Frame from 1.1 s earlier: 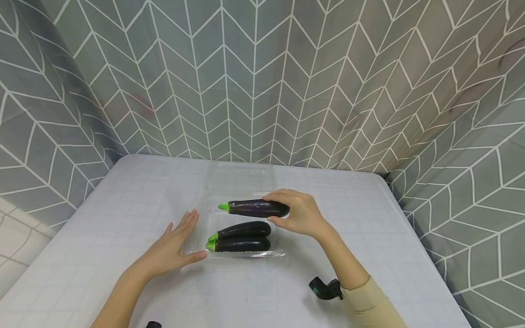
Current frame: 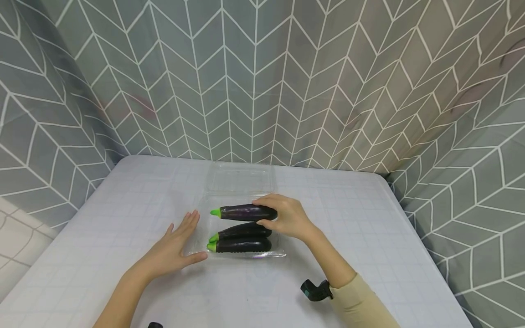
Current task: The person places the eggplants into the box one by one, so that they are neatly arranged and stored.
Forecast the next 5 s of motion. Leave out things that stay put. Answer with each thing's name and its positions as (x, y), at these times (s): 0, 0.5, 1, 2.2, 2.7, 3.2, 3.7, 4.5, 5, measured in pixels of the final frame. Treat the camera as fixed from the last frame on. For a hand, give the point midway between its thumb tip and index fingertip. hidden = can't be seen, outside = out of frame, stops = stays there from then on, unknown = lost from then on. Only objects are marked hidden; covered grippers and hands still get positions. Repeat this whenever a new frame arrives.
right hand: (253, 215) (251, 216) (247, 216) (247, 215) (247, 215) (250, 214) (259, 207) (269, 197) (271, 193)

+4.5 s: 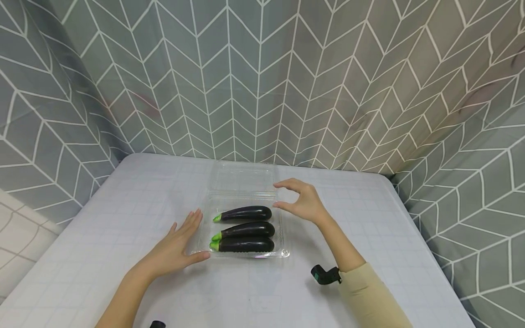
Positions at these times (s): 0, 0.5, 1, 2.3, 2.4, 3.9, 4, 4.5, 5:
clear plastic hinged box lid: (244, 179) (244, 179) (244, 179) (244, 178) (243, 178) (245, 165) (245, 166) (244, 181) (242, 196)
right hand: (272, 197) (275, 194) (275, 193) (275, 192) (275, 191) (278, 188) (279, 189) (284, 201) (290, 215)

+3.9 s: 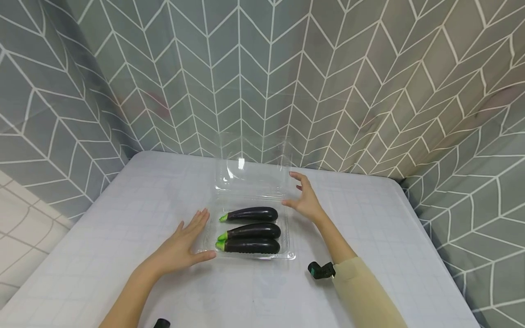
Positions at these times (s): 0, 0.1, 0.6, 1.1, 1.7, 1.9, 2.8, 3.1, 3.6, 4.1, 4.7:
clear plastic hinged box lid: (253, 166) (253, 167) (251, 182) (249, 196) (248, 206) (248, 210) (248, 217) stops
right hand: (285, 189) (286, 191) (290, 203) (296, 218) (297, 237) (296, 244) (293, 254) (292, 255) (293, 257) (293, 261) (294, 262)

